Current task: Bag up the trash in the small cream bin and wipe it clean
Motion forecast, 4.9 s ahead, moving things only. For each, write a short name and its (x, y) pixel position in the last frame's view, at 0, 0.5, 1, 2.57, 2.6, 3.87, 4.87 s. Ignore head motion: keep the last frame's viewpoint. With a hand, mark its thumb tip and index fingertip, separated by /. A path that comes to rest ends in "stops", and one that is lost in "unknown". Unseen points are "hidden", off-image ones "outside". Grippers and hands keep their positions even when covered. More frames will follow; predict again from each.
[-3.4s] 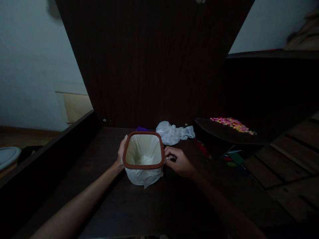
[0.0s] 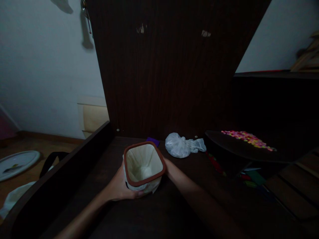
small cream bin: (143, 171) (129, 148) (128, 137) stops
brown bin rim ring: (144, 163) (128, 137) (126, 128) stops
thin white liner bag: (143, 171) (129, 146) (128, 136) stops
left hand: (142, 192)/(137, 156) (127, 157)/(124, 136) (126, 143)/(122, 127) (129, 148)/(122, 133) (129, 149)/(122, 133) (153, 181)/(156, 166) unknown

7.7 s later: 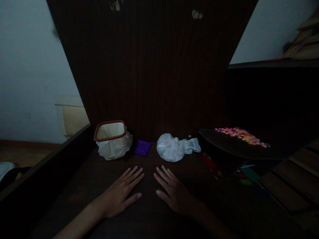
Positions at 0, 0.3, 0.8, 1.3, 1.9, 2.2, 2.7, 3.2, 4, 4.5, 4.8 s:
small cream bin: (113, 140) (113, 140) (113, 140) (113, 140) (114, 141) (115, 141) (137, 165) (152, 173) (156, 174) (154, 178) (154, 177)
brown bin rim ring: (111, 131) (111, 131) (111, 131) (111, 131) (111, 131) (113, 130) (135, 153) (152, 165) (155, 165) (114, 136) (82, 171)
thin white liner bag: (114, 141) (114, 141) (114, 141) (114, 141) (117, 142) (118, 142) (139, 165) (150, 168) (153, 167) (149, 176) (149, 176)
left hand: (140, 196)/(147, 175) (139, 196)/(146, 175) (140, 196)/(146, 175) (140, 190)/(143, 175) (117, 142)/(119, 136) (112, 143)/(119, 140) (127, 177)/(142, 170) (144, 194)/(160, 187) (169, 186)/(164, 190) (122, 155)/(121, 154) (99, 186)/(98, 185)

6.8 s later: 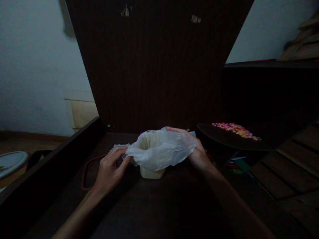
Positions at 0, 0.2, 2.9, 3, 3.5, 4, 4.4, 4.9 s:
thin white liner bag: (159, 150) (155, 148) (149, 121) (149, 124) (149, 126) (146, 117) (126, 129) (124, 135)
left hand: (131, 156)/(133, 154) (135, 138)/(137, 137) (145, 124)/(149, 115) (144, 123)/(148, 123) (149, 123)/(151, 111) (146, 125)/(151, 105) (121, 123)/(123, 122) (122, 137)/(121, 134)
right hand: (179, 136)/(169, 128) (161, 134)/(159, 114) (167, 105)/(156, 107) (165, 103)/(154, 106) (150, 110)/(146, 113) (151, 110)/(147, 107) (176, 120)/(171, 118) (177, 133)/(174, 131)

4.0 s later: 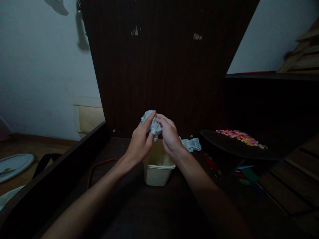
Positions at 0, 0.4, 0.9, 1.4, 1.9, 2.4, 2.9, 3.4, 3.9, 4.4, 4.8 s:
brown bin rim ring: (103, 175) (103, 175) (103, 175) (103, 175) (103, 175) (106, 176) (107, 172) (112, 170) (118, 171) stops
thin white liner bag: (152, 124) (131, 134) (128, 141) (125, 139) stops
tied white trash bag: (188, 144) (188, 144) (188, 144) (188, 144) (188, 144) (188, 144) (188, 144) (188, 144) (177, 145) (187, 132) (176, 148)
left hand: (151, 132)/(157, 113) (127, 128)/(129, 128) (126, 142)/(126, 140) (122, 138)/(120, 131) (124, 144)/(121, 133) (107, 194)/(106, 160) (109, 186)/(108, 157) (115, 184)/(113, 158) (120, 188)/(120, 159) stops
right hand: (156, 118)/(153, 115) (180, 127)/(175, 125) (181, 140)/(178, 138) (179, 141)/(176, 139) (184, 143)/(180, 141) (179, 163)/(172, 138) (176, 176)/(171, 139) (182, 144)/(181, 139) (177, 143)/(174, 140) (189, 119)/(191, 120) (176, 124)/(180, 122)

